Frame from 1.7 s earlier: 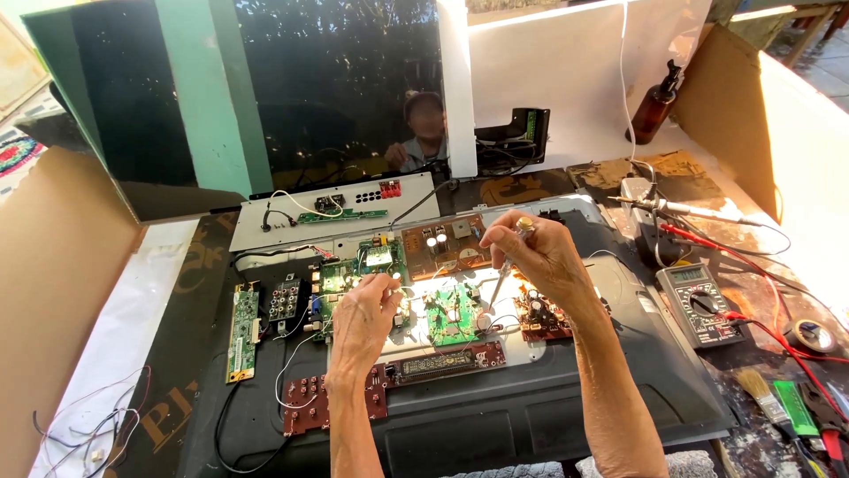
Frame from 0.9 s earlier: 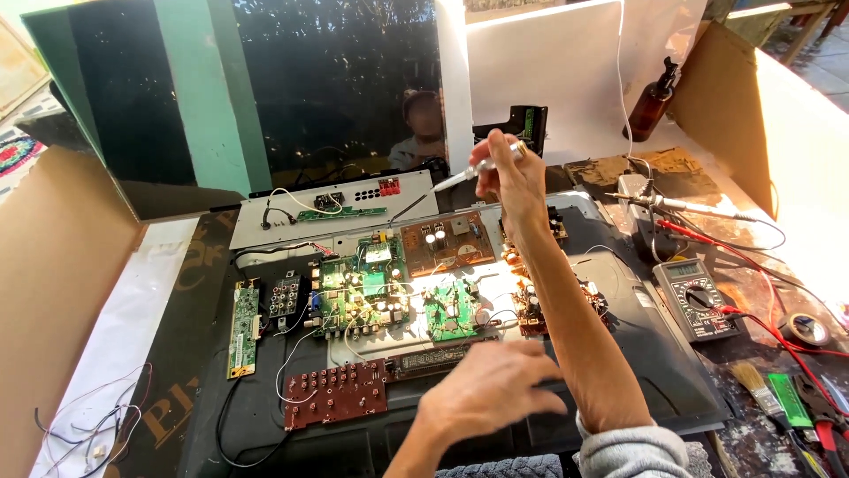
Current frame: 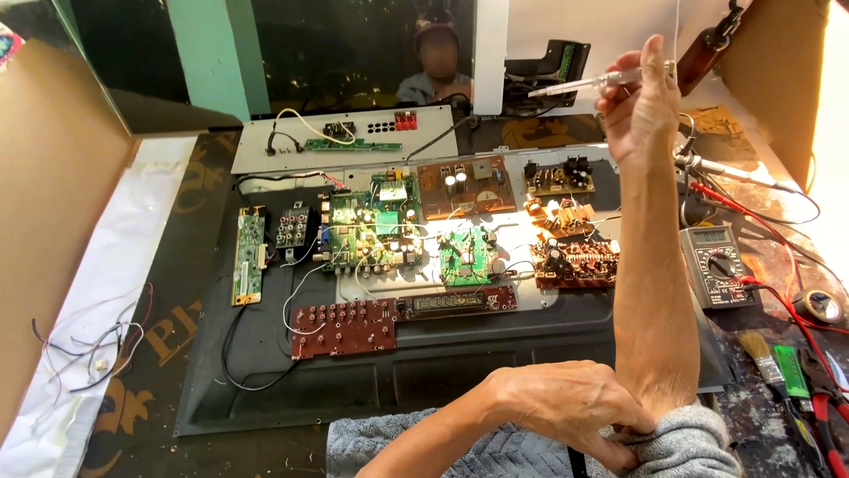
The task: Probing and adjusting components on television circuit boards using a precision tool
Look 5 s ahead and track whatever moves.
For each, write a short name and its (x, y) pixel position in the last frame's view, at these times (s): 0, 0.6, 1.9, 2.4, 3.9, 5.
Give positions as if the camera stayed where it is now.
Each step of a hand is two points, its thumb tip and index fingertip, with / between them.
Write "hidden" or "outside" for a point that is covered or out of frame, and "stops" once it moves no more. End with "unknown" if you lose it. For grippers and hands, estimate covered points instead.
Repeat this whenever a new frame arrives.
clear-handled tester screwdriver: (597, 82) (571, 195) (470, 213) (466, 215) (461, 206) (438, 220)
left hand: (625, 456)/(606, 437) (503, 274)/(513, 250) (437, 257)/(430, 249) (433, 258)/(428, 251) (384, 241)/(391, 239) (395, 249)/(397, 247)
right hand: (648, 44)/(621, 66) (605, 153)/(587, 176) (468, 200)/(474, 197) (465, 200)/(471, 198) (462, 193)/(468, 192) (436, 225)/(439, 219)

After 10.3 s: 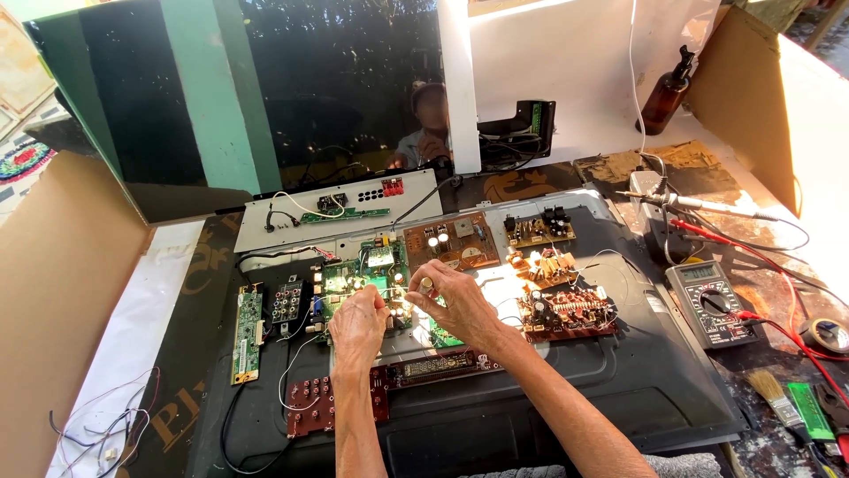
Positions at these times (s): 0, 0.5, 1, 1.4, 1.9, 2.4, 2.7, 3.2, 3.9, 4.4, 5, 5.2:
clear-handled tester screwdriver: (409, 293) (407, 294) (411, 289) (407, 289) (405, 298) (416, 289) (412, 294) (416, 296) (421, 289) (418, 297) (462, 263) (469, 262)
left hand: (385, 314)/(382, 314) (385, 315)/(380, 315) (383, 315)/(380, 316) (379, 315)/(378, 317) (376, 316)/(380, 316) (387, 313)/(382, 318) (400, 315)/(387, 313) (396, 317)/(395, 312) (407, 329)/(402, 316) (405, 331)/(400, 317) stops
right hand: (408, 295)/(413, 294) (407, 295)/(412, 293) (407, 293)/(412, 289) (405, 293)/(408, 288) (405, 299)/(405, 297) (414, 295)/(414, 289) (412, 301)/(412, 298) (411, 299)/(415, 297) (412, 291)/(419, 290) (412, 298)/(417, 297) (459, 247)/(466, 253) (466, 243)/(475, 248)

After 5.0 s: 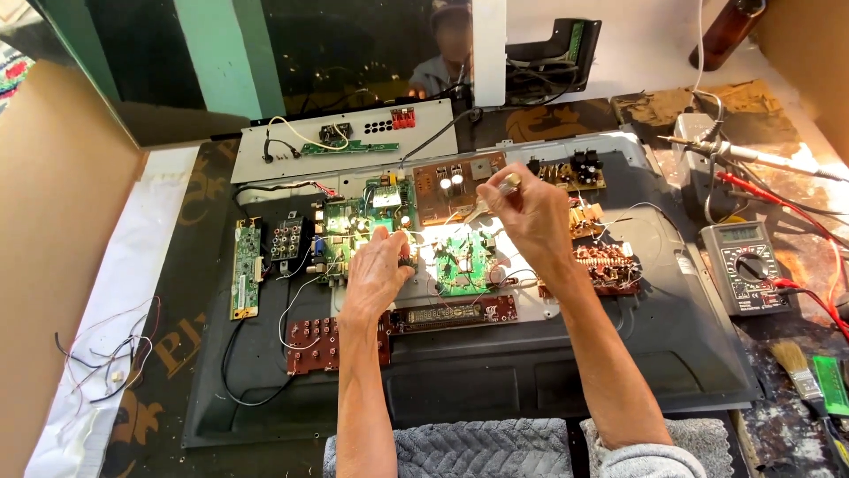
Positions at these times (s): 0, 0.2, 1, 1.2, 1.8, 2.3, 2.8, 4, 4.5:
clear-handled tester screwdriver: (484, 206) (492, 206) (509, 195) (515, 193) (513, 195) (514, 193) (515, 193) (486, 215) (481, 222)
left hand: (409, 274)/(406, 261) (408, 274)/(406, 261) (404, 274)/(402, 263) (404, 249)/(401, 242) (450, 244)/(437, 229) (436, 234)/(433, 237) (423, 234)/(420, 240) (412, 247)/(416, 251) (418, 240)/(417, 246)
right hand: (482, 188)/(490, 195) (490, 184)/(500, 190) (512, 168)/(519, 180) (525, 162)/(523, 177) (542, 163)/(527, 173) (542, 162)/(528, 174) (544, 159)/(531, 170) (482, 198)/(490, 203) (478, 199)/(485, 206)

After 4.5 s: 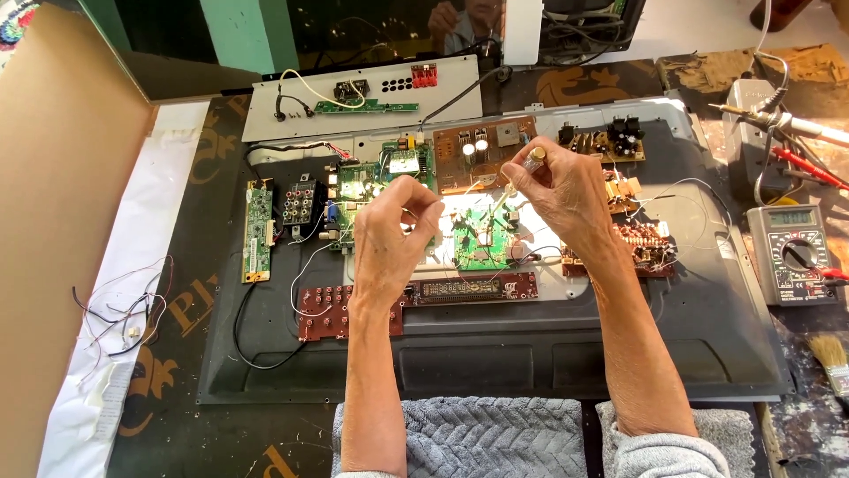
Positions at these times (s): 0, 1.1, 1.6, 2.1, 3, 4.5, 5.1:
clear-handled tester screwdriver: (509, 189) (520, 170) (506, 168) (511, 167) (505, 191) (489, 186) (486, 190)
left hand: (440, 205)/(440, 212) (415, 183)/(417, 195) (416, 184)/(419, 187) (415, 185)/(418, 189) (421, 185)/(423, 192) (423, 207)/(431, 208) (448, 239)/(437, 247)
right hand: (508, 163)/(515, 171) (518, 149)/(525, 157) (508, 156)/(512, 158) (514, 153)/(519, 158) (503, 164)/(512, 174) (491, 164)/(497, 173) (488, 173)/(493, 179)

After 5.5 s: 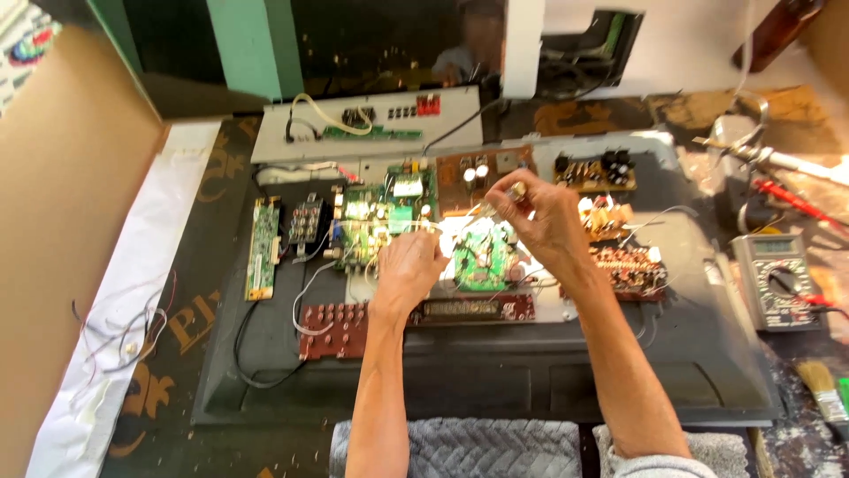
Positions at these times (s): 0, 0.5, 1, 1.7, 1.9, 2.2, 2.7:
clear-handled tester screwdriver: (488, 207) (498, 203) (512, 207) (513, 207) (511, 209) (509, 211) (519, 208)
left hand: (439, 259)/(427, 273) (447, 252)/(439, 252) (467, 255)/(463, 249) (472, 256)/(470, 249) (471, 255)/(469, 248) (471, 255)/(468, 248) (462, 252)/(466, 252)
right hand: (488, 198)/(492, 197) (502, 190)/(502, 194) (514, 185)/(517, 194) (514, 188)/(515, 195) (512, 189)/(514, 195) (510, 191)/(512, 196) (521, 183)/(523, 193)

